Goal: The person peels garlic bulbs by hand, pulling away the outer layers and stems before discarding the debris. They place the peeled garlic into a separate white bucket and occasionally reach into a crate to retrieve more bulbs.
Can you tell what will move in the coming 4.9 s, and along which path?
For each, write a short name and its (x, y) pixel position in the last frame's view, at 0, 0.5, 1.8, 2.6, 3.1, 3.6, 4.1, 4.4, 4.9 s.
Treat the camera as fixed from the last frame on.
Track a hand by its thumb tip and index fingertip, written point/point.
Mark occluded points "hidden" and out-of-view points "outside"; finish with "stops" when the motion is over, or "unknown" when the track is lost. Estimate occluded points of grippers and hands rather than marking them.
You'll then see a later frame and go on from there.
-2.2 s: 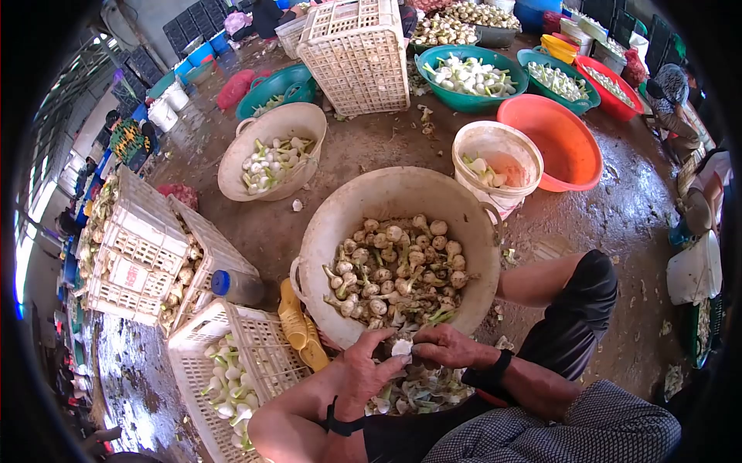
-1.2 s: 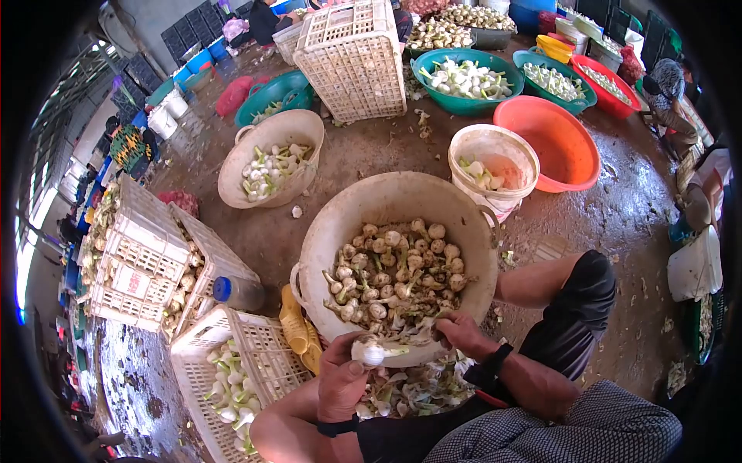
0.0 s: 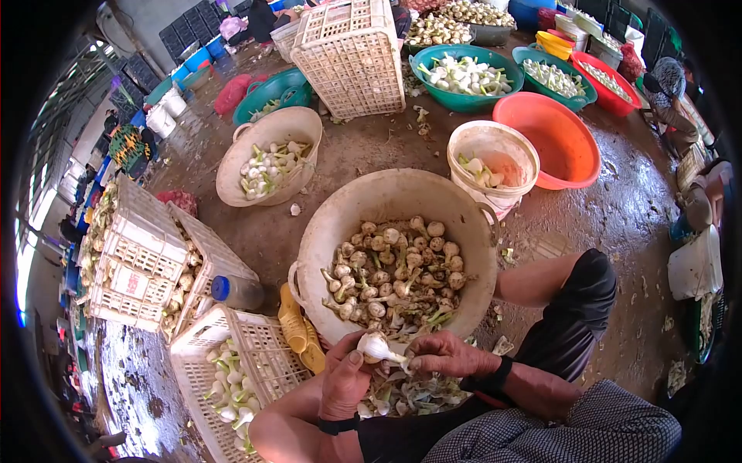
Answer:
white garlic bulb with green stem: (376, 347) (383, 348) (395, 352) (387, 343) (388, 343) (391, 342) (397, 346) (398, 347) (402, 351)
left hand: (354, 353)/(372, 332) (366, 352)/(379, 333) (377, 351)/(391, 338) (376, 352)/(380, 327) (380, 351)/(383, 328) (387, 351)/(385, 329) (396, 354)/(397, 334) (394, 357)/(395, 334) (399, 361)/(400, 338)
right hand: (413, 359)/(415, 366) (420, 363)/(413, 362) (421, 369)/(412, 371) (417, 357)/(409, 365) (420, 353)/(411, 362) (420, 353)/(416, 362) (421, 351)/(410, 359) (424, 344)/(413, 349) (444, 311)/(432, 319)

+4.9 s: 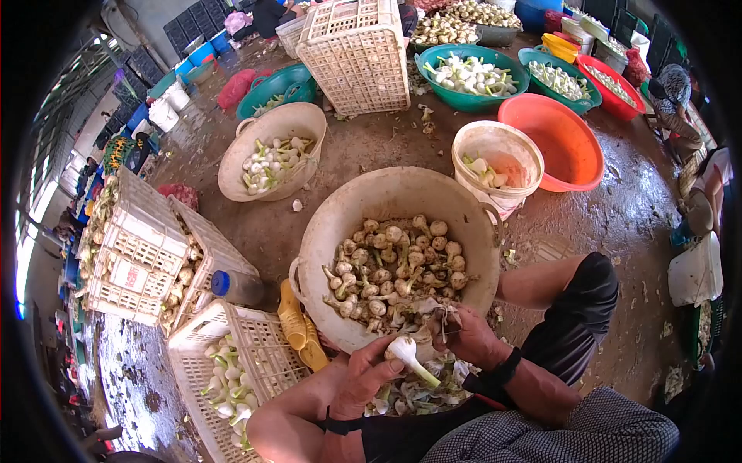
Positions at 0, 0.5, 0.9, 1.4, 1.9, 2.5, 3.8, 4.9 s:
white garlic bulb with green stem: (405, 351) (395, 344) (387, 341) (387, 338) (391, 338) (397, 341) (409, 349) (387, 346)
left hand: (402, 361)/(402, 337) (399, 362)/(391, 327) (390, 359)/(380, 323) (390, 347)/(383, 323) (397, 350)/(387, 325) (406, 352)/(395, 326) (417, 361)/(409, 335) (374, 349)/(388, 328)
right hand: (447, 311)/(435, 319) (425, 338)/(420, 342) (425, 338)/(416, 346) (432, 323)/(424, 334) (435, 327)/(424, 328) (439, 326)/(432, 327) (428, 339)/(420, 341) (412, 357)/(413, 364)

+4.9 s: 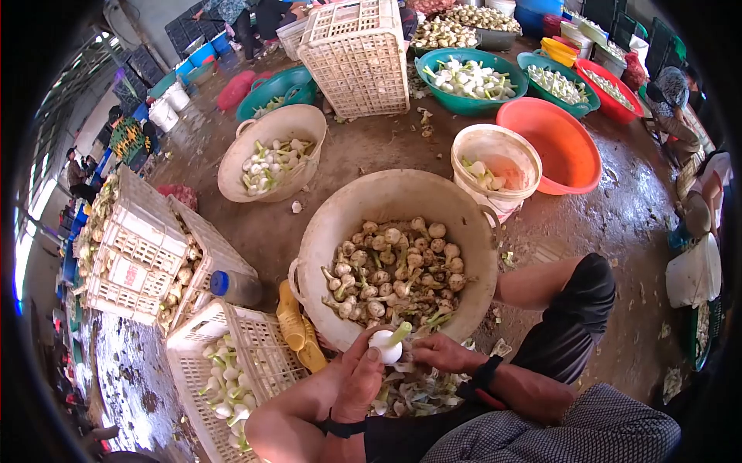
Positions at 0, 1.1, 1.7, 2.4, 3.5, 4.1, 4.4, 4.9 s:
white garlic bulb with green stem: (387, 345) (404, 352) (403, 355) (404, 356) (411, 352) (414, 353) stops
left hand: (374, 347)/(387, 327) (389, 342)/(405, 339) (391, 343)/(407, 344) (386, 339)/(409, 347) (415, 352)/(417, 346) (421, 358)/(418, 349) (423, 362)/(421, 345) (420, 366)/(421, 333)
right hand: (411, 357)/(412, 364) (421, 347)/(410, 338) (426, 352)/(415, 340) (425, 354)/(415, 343) (432, 343)/(425, 340) (430, 345)/(423, 344) (427, 343)/(423, 340) (431, 334)/(424, 334)

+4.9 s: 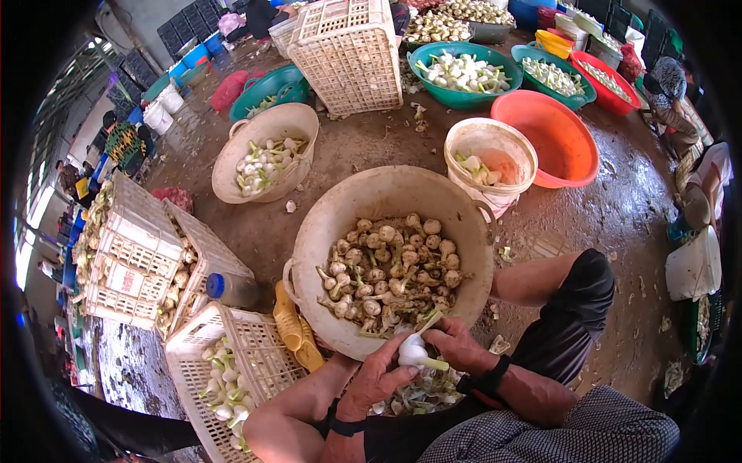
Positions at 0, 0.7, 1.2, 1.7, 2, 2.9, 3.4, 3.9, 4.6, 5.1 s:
white garlic bulb with green stem: (413, 353) (413, 361) (403, 351) (403, 349) (404, 348) (391, 345) (206, 386) hidden hidden hidden
small paring knife: hidden hidden hidden hidden hidden hidden (410, 356) (397, 346) hidden hidden
left hand: (413, 367)/(414, 334) (411, 375)/(415, 344) (406, 364)/(405, 335) (407, 362)/(403, 334) (408, 365)/(405, 335) (387, 354)/(392, 327) (203, 401)/(200, 355) (254, 384)/(265, 343) (255, 368)/(277, 340) (259, 336)/(278, 315)
right hand: (425, 334)/(418, 334) (439, 317)/(433, 321) (423, 330)/(419, 342) (422, 344)/(418, 341) (424, 344)/(419, 343) (427, 339)/(425, 334) (415, 363)/(411, 363) (396, 342)/(398, 349) (384, 253)/(386, 249) (375, 237)/(381, 224)

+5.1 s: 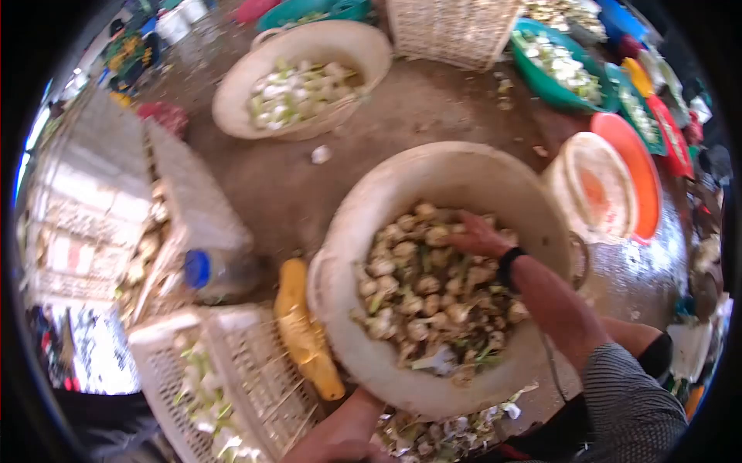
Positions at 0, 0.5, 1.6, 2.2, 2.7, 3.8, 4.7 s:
brown-skinned garlic bulb with stem: hidden hidden (449, 349) (470, 403) (466, 422) (473, 432) (469, 431)
left hand: outside/(362, 451) outside/(378, 445) outside/(419, 443) (471, 447)/(455, 415) (481, 447)/(460, 416) (478, 442)/(474, 419) (477, 442)/(467, 421)
right hand: (448, 239)/(453, 220) (446, 267)/(450, 249) (465, 362)/(457, 338) (493, 390)/(475, 406) (502, 388)/(481, 407) (486, 422)/(479, 421) (490, 432)/(485, 429)

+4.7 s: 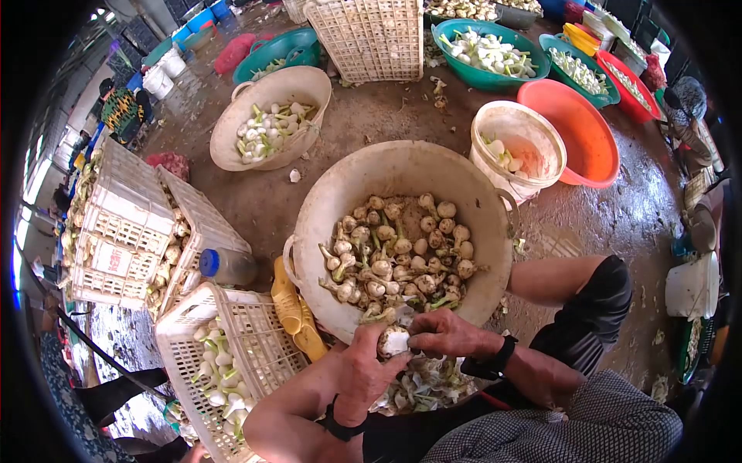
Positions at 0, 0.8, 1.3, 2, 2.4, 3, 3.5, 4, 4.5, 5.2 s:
brown-skinned garlic bulb with stem: (394, 341) (397, 343) (366, 345) (386, 341) (380, 339) (389, 341) (388, 343) (387, 345) (395, 339) (404, 350)
small paring knife: hidden hidden hidden (415, 342) (412, 317) (421, 344) hidden hidden hidden hidden
left hand: (407, 356)/(386, 328) (411, 360)/(390, 328) (348, 359)/(363, 324) (382, 351)/(383, 322) (373, 347)/(375, 321) (387, 347)/(386, 324) (370, 346)/(386, 323) (356, 350)/(388, 325) (401, 346)/(398, 324) (408, 353)/(410, 339)
right hand: (413, 342)/(414, 345) (416, 353)/(415, 351) (410, 354)/(409, 356) (423, 348)/(413, 343) (419, 328)/(418, 331) (418, 353)/(410, 345) (419, 350)/(415, 350) (425, 354)/(427, 374) (418, 342)/(418, 336) (416, 341)/(417, 335)

